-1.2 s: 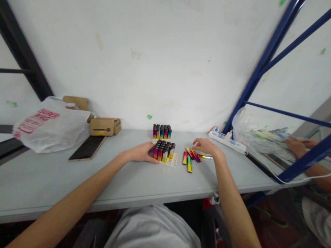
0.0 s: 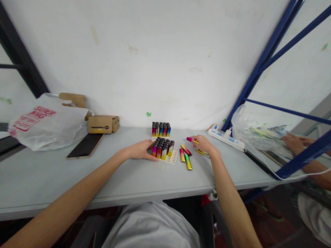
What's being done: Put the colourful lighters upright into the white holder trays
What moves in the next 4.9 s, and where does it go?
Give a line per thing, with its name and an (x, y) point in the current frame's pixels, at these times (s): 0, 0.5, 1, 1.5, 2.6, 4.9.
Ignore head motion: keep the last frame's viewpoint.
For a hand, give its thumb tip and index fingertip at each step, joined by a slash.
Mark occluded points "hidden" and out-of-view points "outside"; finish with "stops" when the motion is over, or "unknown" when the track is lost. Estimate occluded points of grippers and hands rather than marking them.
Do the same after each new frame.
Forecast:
purple and gold lighter: (192, 140) (188, 130) (185, 136) (186, 134) (170, 153) (169, 153)
green and gold lighter: (188, 161) (188, 161) (188, 161) (188, 161) (188, 161) (184, 145)
right hand: (192, 143)/(189, 141) (184, 130)/(183, 133) (179, 134)/(184, 142) (180, 133)/(182, 140) (172, 156)/(178, 159) (180, 141)/(181, 145)

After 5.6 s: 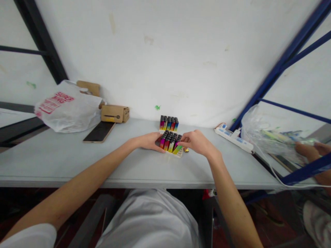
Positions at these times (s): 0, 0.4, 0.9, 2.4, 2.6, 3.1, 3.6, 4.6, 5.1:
red and gold lighter: (186, 148) (186, 148) (186, 148) hidden (195, 131) (188, 140) (185, 140) stops
silver and gold lighter: (216, 150) (216, 150) (216, 150) (216, 150) (216, 150) hidden hidden (205, 134) (204, 127)
right hand: (178, 144)/(182, 146) (175, 146)/(178, 142) (192, 133)/(193, 134) unknown

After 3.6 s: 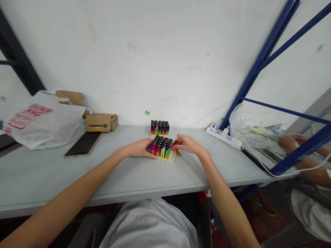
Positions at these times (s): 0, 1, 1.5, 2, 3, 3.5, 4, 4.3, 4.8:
silver and gold lighter: hidden (194, 138) (191, 132) (189, 133) (184, 135) (181, 148) (175, 148) (174, 148) (172, 147)
left hand: (158, 159)/(159, 145) (158, 159)/(158, 145) (158, 159)/(157, 146) (157, 159)/(157, 146) (158, 159)/(158, 145) (158, 159)/(158, 147) (158, 160)/(158, 146) (158, 159)/(160, 145) (155, 159)/(152, 149)
right hand: (173, 148)/(177, 144) (191, 140)/(190, 141) (188, 128)/(189, 135) unknown

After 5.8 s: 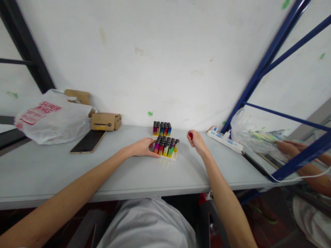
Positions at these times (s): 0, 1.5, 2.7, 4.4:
white holder tray: (165, 152) (165, 152) (161, 138) (161, 151)
green and gold lighter: (171, 151) (171, 151) (166, 138) (166, 151)
pink-red and gold lighter: (190, 136) (178, 149) (170, 136) (170, 147)
left hand: (160, 157)/(157, 148) (160, 157)/(157, 148) (157, 144)/(152, 136) (153, 126)/(157, 132)
right hand: (188, 129)/(191, 137) (179, 150)/(183, 151) (162, 145)/(164, 131) (172, 125)/(162, 130)

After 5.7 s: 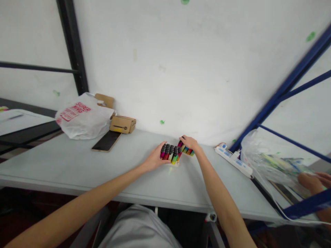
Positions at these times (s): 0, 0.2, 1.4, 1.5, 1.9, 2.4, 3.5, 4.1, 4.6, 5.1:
white holder tray: (170, 158) (165, 150) (158, 138) stops
white holder tray: (186, 151) (189, 157) (184, 153) (183, 153) (179, 153) stops
green and gold lighter: (175, 158) (169, 150) (162, 137) stops
pink-red and gold lighter: (179, 156) (173, 147) (166, 136) stops
bunch of colourful lighters: (186, 147) (190, 153) (189, 149) (189, 150) (187, 156) (186, 153) (188, 155) (187, 155) (192, 158) (195, 159)
left hand: (171, 162)/(168, 142) (166, 154)/(163, 137) (189, 163)/(181, 141) (190, 161)/(184, 141) (182, 164)/(182, 141) stops

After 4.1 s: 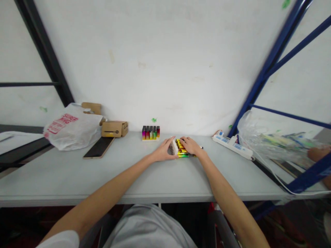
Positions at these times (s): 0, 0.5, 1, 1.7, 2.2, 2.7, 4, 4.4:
white holder tray: (173, 148) (174, 148) (174, 148) (174, 148) (169, 147) (162, 149) (166, 146) (171, 141)
bunch of colourful lighters: (184, 149) (189, 151) (191, 151) (193, 151) (194, 152) (197, 152) (192, 154) (192, 154)
left hand: (178, 158)/(176, 136) (179, 158)/(176, 137) (178, 158)/(177, 137) (177, 159)/(177, 138) (174, 157)/(173, 138) (165, 158)/(162, 145) (161, 152)/(161, 148) (168, 146)/(167, 144)
right hand: (182, 144)/(179, 142) (185, 140)/(182, 142) (179, 147)/(177, 147) (180, 148)/(179, 147) (177, 147)/(177, 146) (174, 144)/(169, 145) (186, 141)/(186, 142) (188, 141)/(187, 140)

